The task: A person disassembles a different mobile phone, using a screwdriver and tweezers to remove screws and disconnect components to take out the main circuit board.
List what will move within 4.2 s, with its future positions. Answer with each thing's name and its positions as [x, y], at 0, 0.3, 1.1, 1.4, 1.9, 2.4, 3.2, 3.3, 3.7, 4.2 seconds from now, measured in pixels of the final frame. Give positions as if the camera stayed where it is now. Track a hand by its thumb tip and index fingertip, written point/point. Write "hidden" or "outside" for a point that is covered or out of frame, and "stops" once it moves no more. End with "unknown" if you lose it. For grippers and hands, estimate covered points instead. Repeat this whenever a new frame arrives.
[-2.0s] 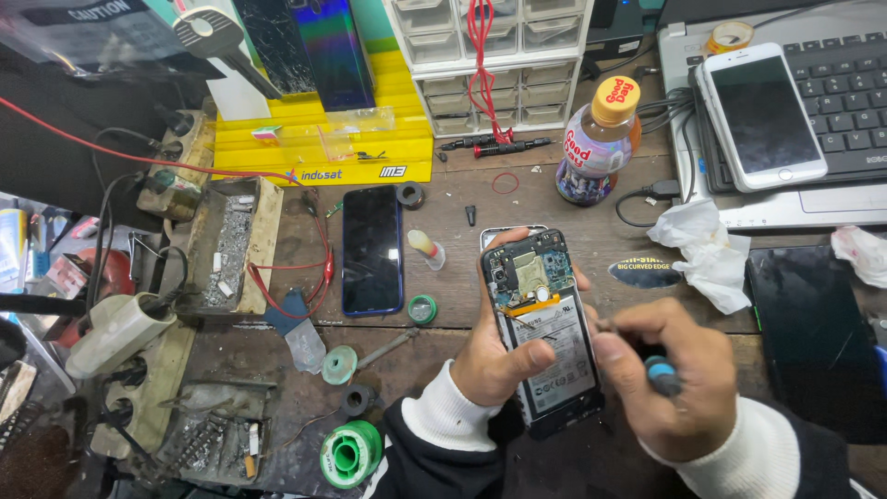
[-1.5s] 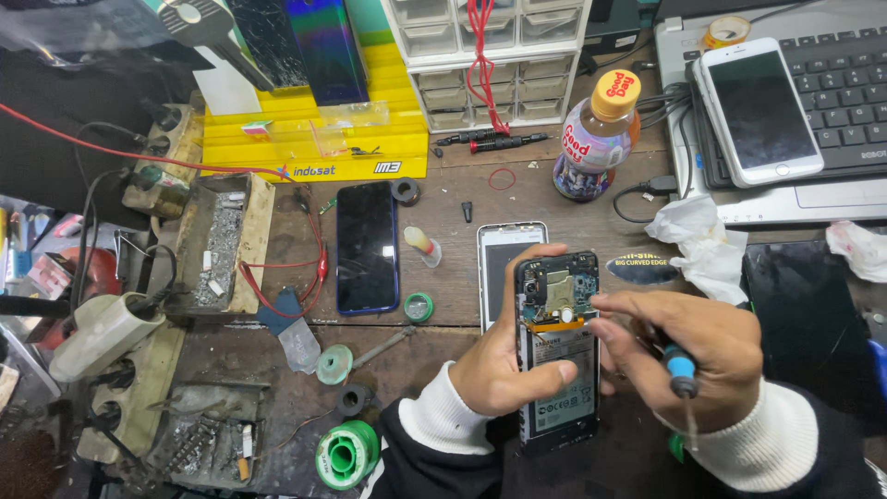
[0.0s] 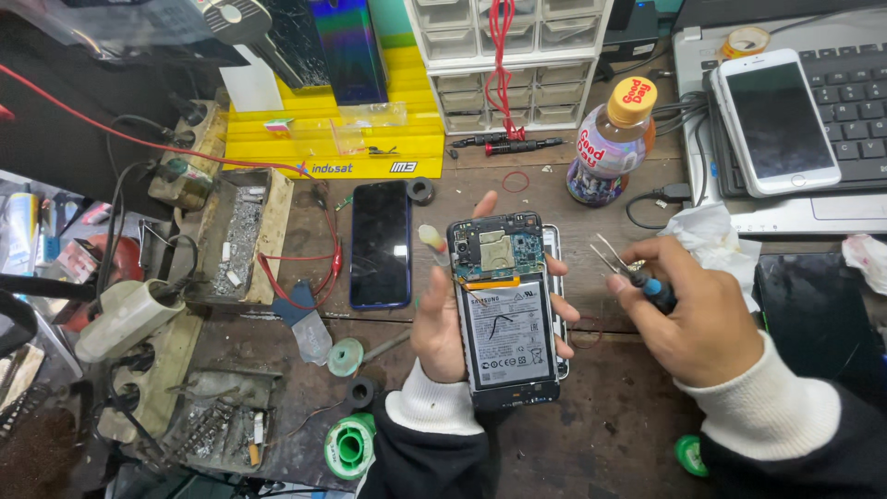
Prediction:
opened black phone with exposed battery and board: [504, 312] [514, 314] [521, 327] [520, 329] [520, 330] [522, 329] [521, 328] [520, 328] [515, 315] [517, 316]
blue-handled screwdriver: [646, 284] [631, 284] [661, 244] [658, 246] [658, 247] [652, 248] [646, 250] [646, 247] [652, 246] [649, 265]
curved silver tweezers: [614, 259] [614, 269] [647, 293] stops
left hand: [436, 267]/[493, 195] [511, 296]/[508, 207] [483, 297]/[537, 224] [472, 301]/[537, 226] [472, 303]/[540, 227] [469, 301]/[541, 228] [464, 291]/[537, 222] [464, 289]/[537, 222] [468, 261]/[525, 209] [476, 265]/[530, 213]
right hand: [618, 286]/[630, 262] [632, 301]/[648, 281] [673, 258]/[666, 225] [667, 260]/[663, 227] [663, 267]/[661, 232] [657, 268]/[658, 235] [650, 269]/[651, 236] [654, 268]/[666, 230] [702, 263]/[705, 253] [696, 274]/[694, 271]

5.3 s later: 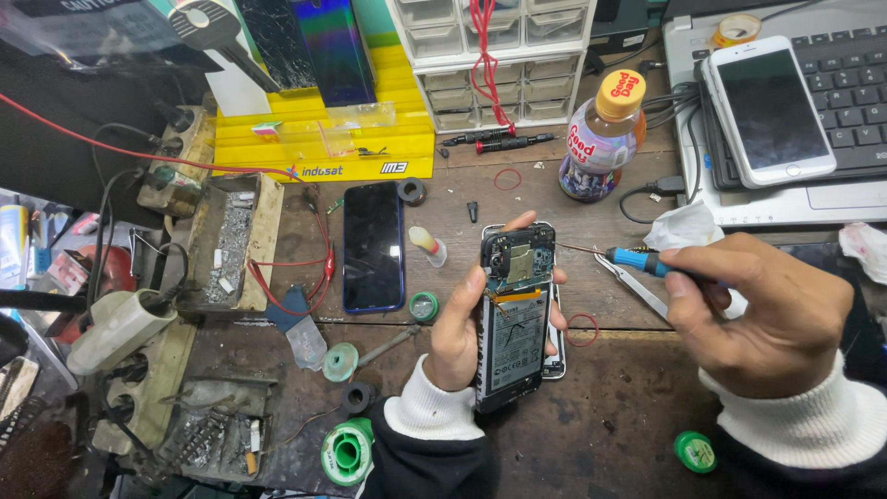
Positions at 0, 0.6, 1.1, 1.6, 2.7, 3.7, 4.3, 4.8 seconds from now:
right hand: [678, 264]/[673, 257] [657, 264]/[664, 245] [646, 267]/[640, 260] [642, 268]/[642, 247] [643, 270]/[642, 248] [643, 276]/[650, 241] [665, 267]/[674, 248] [658, 270]/[667, 248]

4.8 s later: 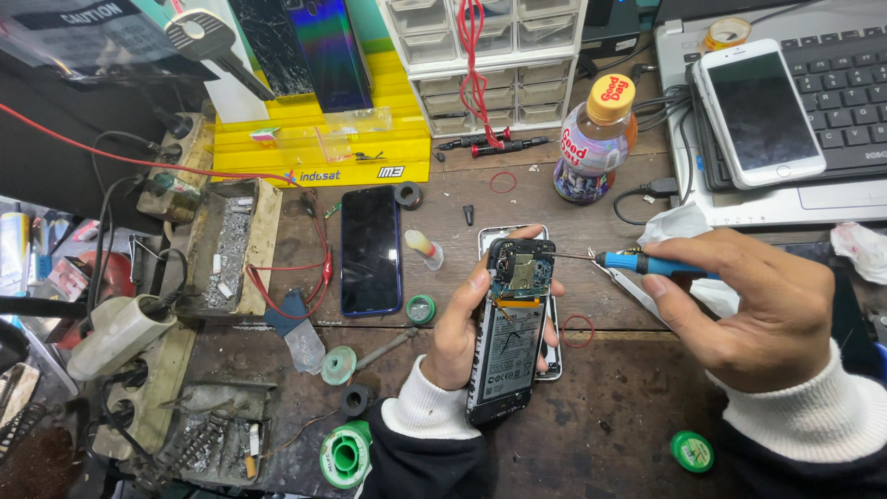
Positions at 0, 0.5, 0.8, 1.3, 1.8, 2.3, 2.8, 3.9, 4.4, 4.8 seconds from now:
left hand: [488, 273]/[535, 230] [496, 275]/[541, 234] [503, 276]/[542, 236] [501, 275]/[538, 233] [503, 273]/[538, 234] [503, 273]/[538, 233] [491, 270]/[534, 231] [512, 282]/[558, 243] stops
right hand: [649, 269]/[657, 248] [640, 271]/[644, 255] [645, 270]/[650, 255] [641, 269]/[639, 250] [641, 271]/[642, 248] [633, 275]/[637, 247] [653, 264]/[659, 244] [651, 272]/[655, 255] [643, 280]/[647, 262] [645, 284]/[642, 265]

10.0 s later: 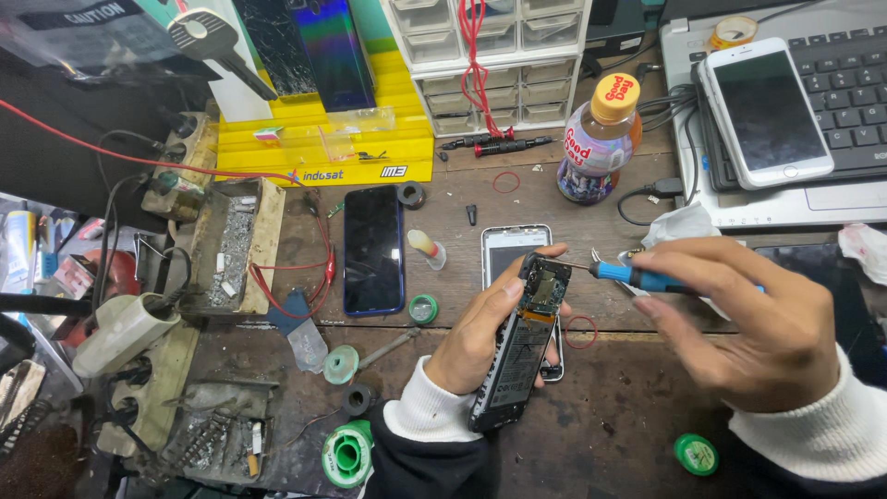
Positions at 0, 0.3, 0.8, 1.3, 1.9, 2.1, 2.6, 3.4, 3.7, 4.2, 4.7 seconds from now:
opened black phone with exposed battery and board: [520, 341] [519, 340] [518, 340] [518, 339] [518, 338] [518, 338] [510, 339] [493, 336] [485, 326] [489, 329] [505, 360]
blue-handled screwdriver: [619, 273] [617, 270] [618, 271] [616, 270] [616, 269] [616, 267] [634, 256] [624, 260] stops
left hand: [523, 281]/[559, 246] [520, 279]/[559, 246] [520, 277]/[557, 244] [518, 276]/[555, 242] [517, 275]/[554, 241] [517, 275]/[553, 240] [500, 275]/[531, 222] [487, 270]/[526, 237] [451, 267]/[511, 226] [458, 270]/[516, 231] [503, 302]/[540, 239]
right hand: [642, 290]/[647, 263] [647, 284]/[642, 268] [646, 284]/[648, 259] [644, 287]/[649, 256] [641, 285]/[644, 259] [644, 282]/[640, 265] [656, 268]/[663, 247] [638, 267]/[643, 252] [658, 276]/[662, 263] [654, 278]/[659, 264] [646, 271]/[644, 260]

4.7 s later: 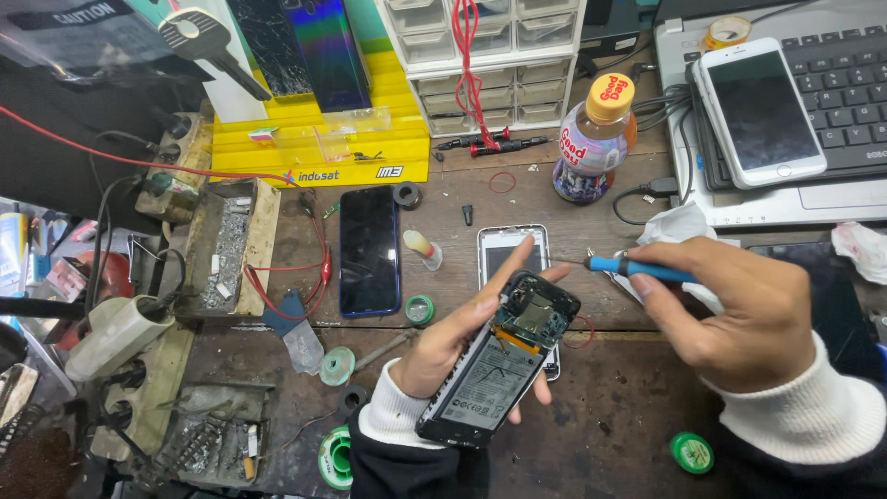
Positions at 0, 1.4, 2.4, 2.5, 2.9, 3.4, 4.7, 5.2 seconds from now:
opened black phone with exposed battery and board: [499, 360] [478, 337] [478, 337] [478, 337] [478, 338] [481, 338] [499, 337] [499, 337]
blue-handled screwdriver: [614, 265] [636, 233] [632, 235] [632, 234] [631, 234] [632, 234] [626, 276] [613, 306]
left hand: [496, 303]/[533, 239] [421, 295]/[500, 231] [423, 293]/[501, 231] [424, 293]/[502, 230] [423, 290]/[502, 230] [427, 286]/[505, 230] [457, 287]/[527, 235] [458, 288]/[528, 234]
right hand: [638, 270]/[636, 260] [668, 253]/[686, 230] [661, 250]/[679, 229] [661, 252]/[678, 229] [661, 252]/[679, 229] [663, 251]/[681, 230] [655, 290]/[656, 264] [646, 314]/[645, 297]

